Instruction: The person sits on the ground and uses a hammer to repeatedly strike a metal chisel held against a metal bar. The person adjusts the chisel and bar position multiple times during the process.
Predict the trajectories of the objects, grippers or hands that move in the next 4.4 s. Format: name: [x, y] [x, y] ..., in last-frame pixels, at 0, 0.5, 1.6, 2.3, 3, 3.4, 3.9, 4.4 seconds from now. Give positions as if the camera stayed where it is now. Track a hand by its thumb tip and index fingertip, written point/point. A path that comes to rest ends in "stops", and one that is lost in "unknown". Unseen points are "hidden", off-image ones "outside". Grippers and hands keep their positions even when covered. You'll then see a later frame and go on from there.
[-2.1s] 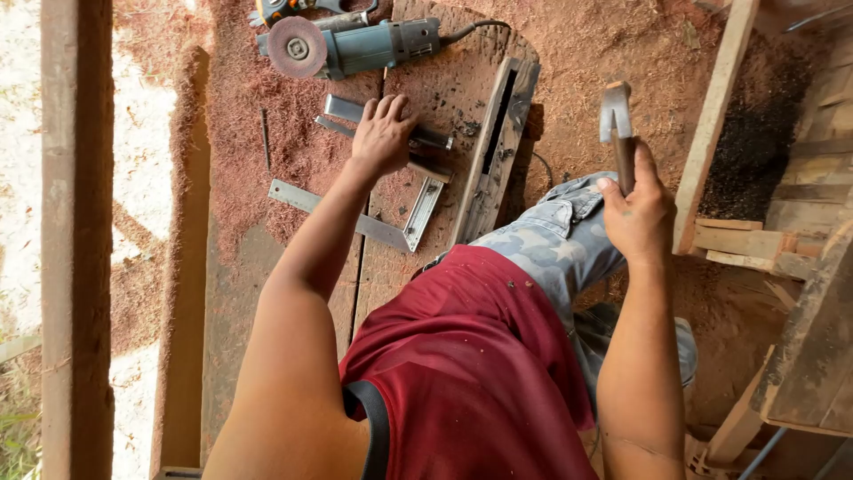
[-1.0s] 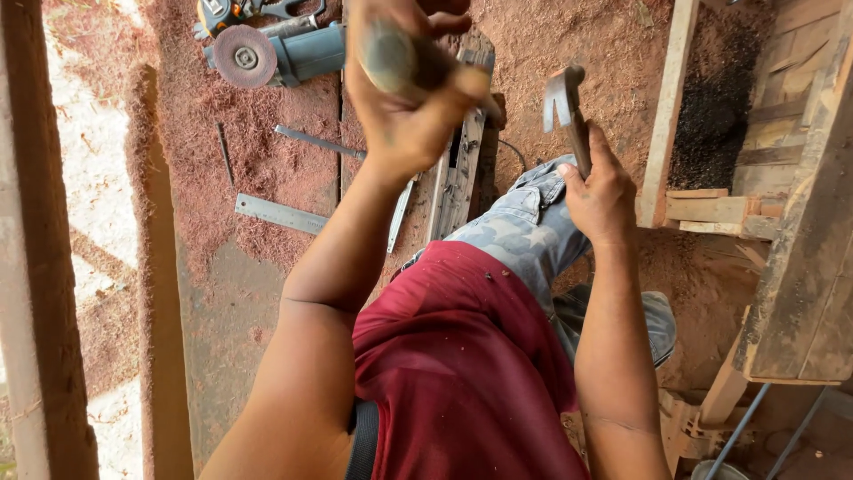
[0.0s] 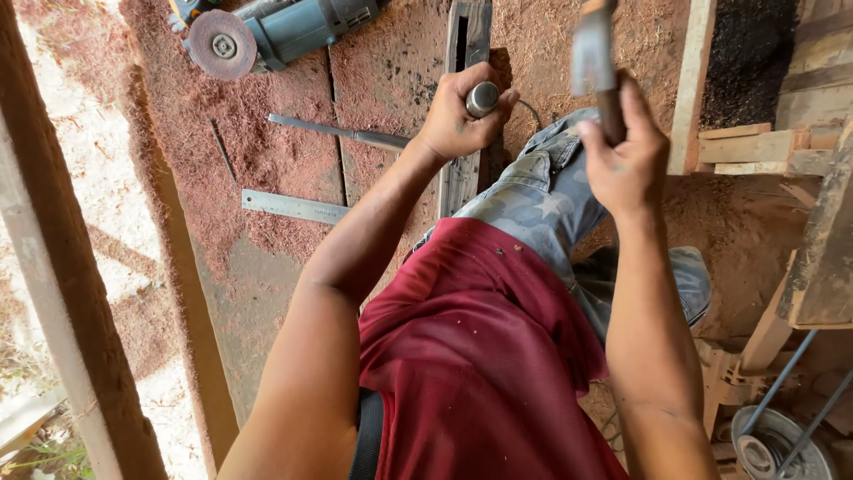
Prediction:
claw hammer with wooden handle: [606, 96] [512, 142] [606, 152] [609, 147] [484, 121] [488, 126] [491, 135] [503, 133]
wide chisel with metal handle: [480, 101] hidden [469, 45] [455, 82] hidden hidden hidden hidden
left hand: [515, 95]/[491, 106] [507, 118]/[495, 109] [514, 40]/[486, 30] [488, 73]/[471, 84] [475, 109]/[466, 95] [492, 100]/[480, 91] [489, 122]/[487, 87] [489, 107]/[468, 101]
right hand: [587, 112]/[603, 73] [522, 175]/[529, 125] [592, 147]/[632, 98] [594, 146]/[632, 99] [510, 159]/[494, 107] [521, 160]/[519, 118] [508, 165]/[504, 123] [513, 168]/[522, 117]

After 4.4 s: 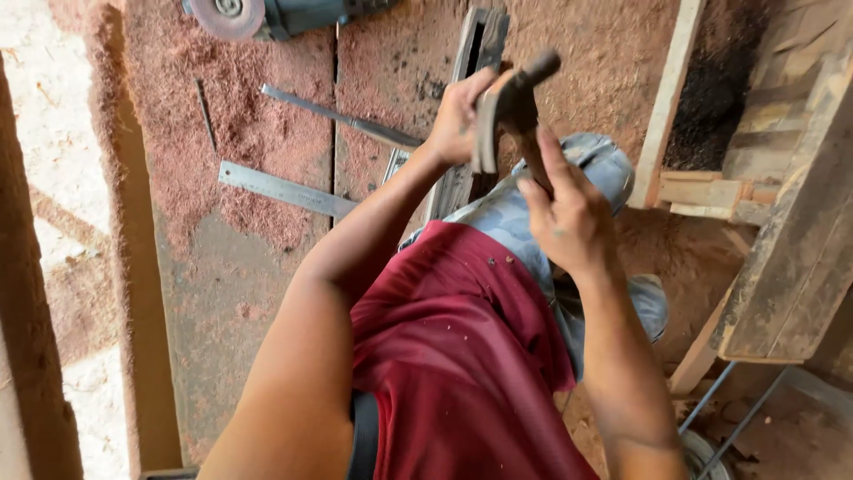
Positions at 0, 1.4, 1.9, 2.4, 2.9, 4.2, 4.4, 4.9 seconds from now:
claw hammer with wooden handle: [525, 136] [682, 161] [770, 251] [578, 155] [590, 154] [527, 93] [691, 36] [563, 71]
wide chisel with metal handle: hidden [495, 83] [493, 87] [455, 46] [497, 22] [497, 39] [497, 41] [486, 72]
left hand: [509, 111]/[490, 102] [523, 88]/[505, 88] [520, 94]/[506, 89] [489, 56]/[482, 48] [536, 29]/[518, 28] [520, 51]/[517, 49] [516, 56]/[507, 59] [516, 68]/[504, 56]
right hand: [527, 172]/[549, 122] [638, 177]/[663, 139] [671, 225]/[753, 186] [562, 167]/[591, 124] [570, 165]/[601, 121] [530, 131]/[546, 69] [660, 114]/[737, 48] [556, 125]/[589, 59]

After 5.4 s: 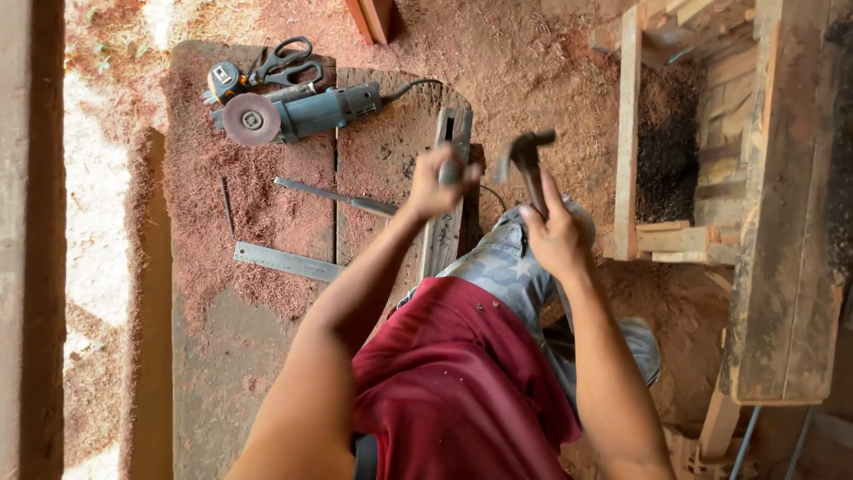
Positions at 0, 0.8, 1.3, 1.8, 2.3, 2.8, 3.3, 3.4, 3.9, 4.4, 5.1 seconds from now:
claw hammer with wooden handle: [533, 184] [552, 198] [603, 115] [600, 119] [579, 136] [539, 198] [542, 197] [549, 182] [488, 137] [489, 148] [550, 194]
wide chisel with metal handle: [450, 171] [461, 121] [464, 122] [476, 125] [471, 128] [430, 113] [467, 106] [462, 104] hidden hidden [459, 89]
left hand: [480, 172]/[464, 172] [492, 121]/[472, 128] [493, 124]/[474, 130] [499, 126]/[481, 131] [494, 130]/[478, 133] [459, 115]/[445, 120] [494, 107]/[476, 113] [490, 105]/[472, 113] [490, 116]/[478, 120] [485, 120]/[474, 115] [487, 87]/[470, 96]
right hand: [524, 202]/[536, 162] [539, 209]/[558, 172] [570, 154]/[611, 103] [568, 154]/[593, 98] [548, 184]/[572, 137] [532, 218]/[547, 182] [533, 217]/[553, 180] [540, 202]/[562, 165] [503, 165]/[510, 116] [497, 173]/[507, 124] [541, 215]/[563, 179]

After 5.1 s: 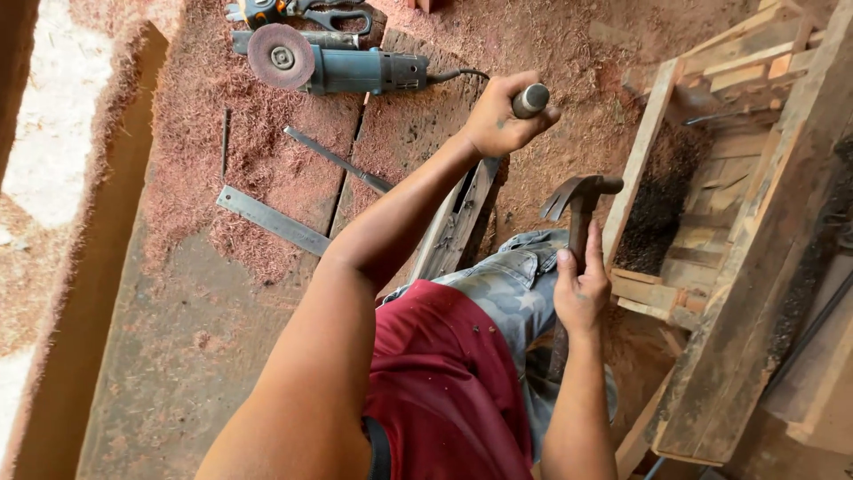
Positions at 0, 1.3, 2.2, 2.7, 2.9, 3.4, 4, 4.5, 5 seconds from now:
claw hammer with wooden handle: [578, 233] [542, 164] [575, 229] [582, 226] [613, 205] [682, 134] [781, 234] [813, 279] [573, 228]
wide chisel with metal handle: [528, 103] hidden [537, 96] [537, 80] [535, 77] [526, 102] [529, 107] [530, 114] [464, 155]
left hand: [557, 111]/[536, 113] [530, 136]/[524, 128] [562, 110]/[541, 109] [562, 99]/[540, 97] [558, 97]/[539, 92] [548, 120]/[531, 115] [551, 118]/[529, 117] [546, 126]/[539, 118] [500, 164]/[485, 162]
right hand: [564, 252]/[594, 223] [548, 195]/[567, 154] [562, 247]/[587, 217] [568, 243]/[597, 212] [587, 226]/[634, 187] [643, 185]/[718, 135] [700, 195]/[761, 164] [719, 219]/[838, 221] [553, 246]/[578, 211]

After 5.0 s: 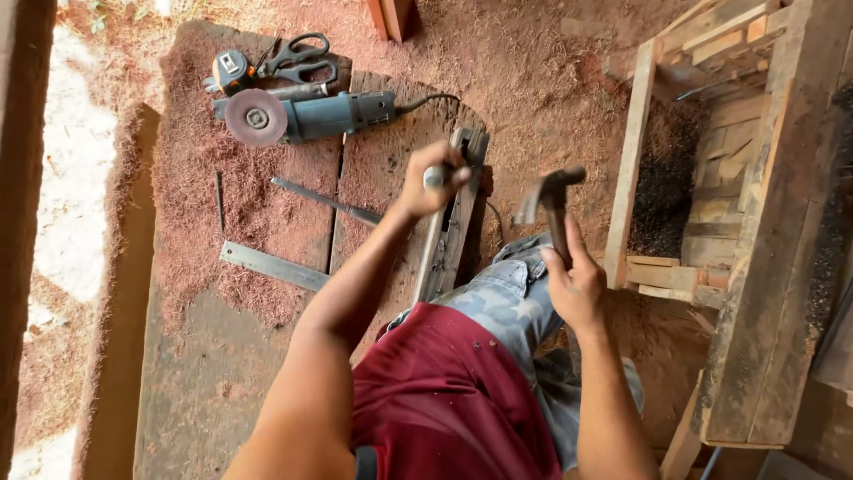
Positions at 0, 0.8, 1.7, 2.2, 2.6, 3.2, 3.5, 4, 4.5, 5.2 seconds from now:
claw hammer with wooden handle: [557, 229] [573, 234] [584, 167] [580, 243] [579, 243] [591, 236] [590, 236] [576, 246] [573, 245] [533, 155]
wide chisel with metal handle: [437, 175] [486, 122] [486, 127] [419, 135] [392, 183] [361, 183] stops
long narrow chisel with wooden handle: [331, 203] [331, 203] [331, 203] [331, 203] [331, 203] [330, 202] [335, 204] [470, 104] [487, 79] [500, 109]
left hand: [475, 177]/[462, 177] [517, 130]/[501, 127] [505, 138]/[494, 130] [456, 124]/[440, 119] [430, 195]/[447, 182] [391, 206]/[394, 195] [372, 204]/[376, 194] [499, 91]/[491, 80] [513, 77]/[492, 89] [523, 119]/[512, 113]
right hand: [541, 249]/[559, 212] [555, 248]/[581, 214] [549, 220]/[582, 181] [559, 248]/[587, 215] [566, 250]/[597, 215] [572, 253]/[605, 220] [570, 255]/[602, 220] [558, 258]/[590, 223] [556, 259]/[587, 224] [547, 196]/[566, 162]

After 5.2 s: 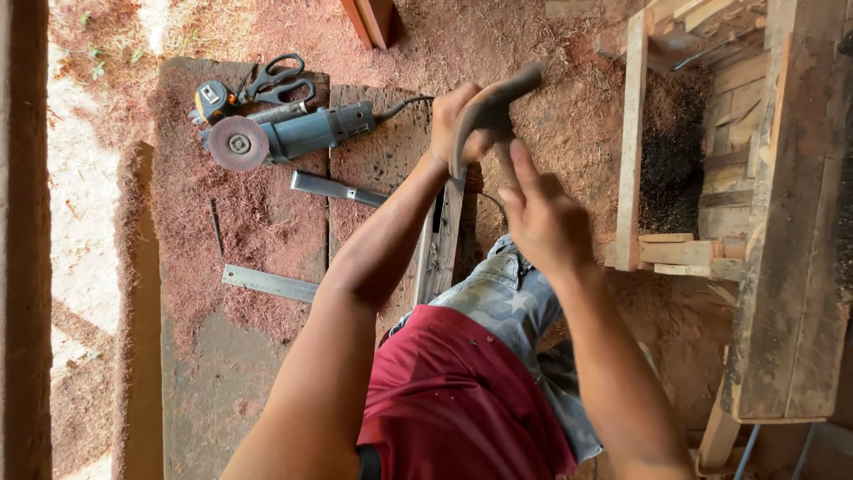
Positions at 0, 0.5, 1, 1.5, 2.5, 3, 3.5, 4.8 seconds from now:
claw hammer with wooden handle: [504, 149] [546, 189] [580, 221] [571, 229] [564, 231] [758, 257] [557, 131] [549, 224]
long narrow chisel with wooden handle: [460, 107] [472, 125] [442, 230] outside [468, 88] [482, 102] [480, 110] [467, 119]
left hand: [498, 113]/[487, 109] [502, 116]/[483, 126] [476, 200]/[462, 204] outside [497, 81]/[475, 92] [506, 87]/[489, 97] [503, 92]/[490, 107] [488, 103]/[470, 119]

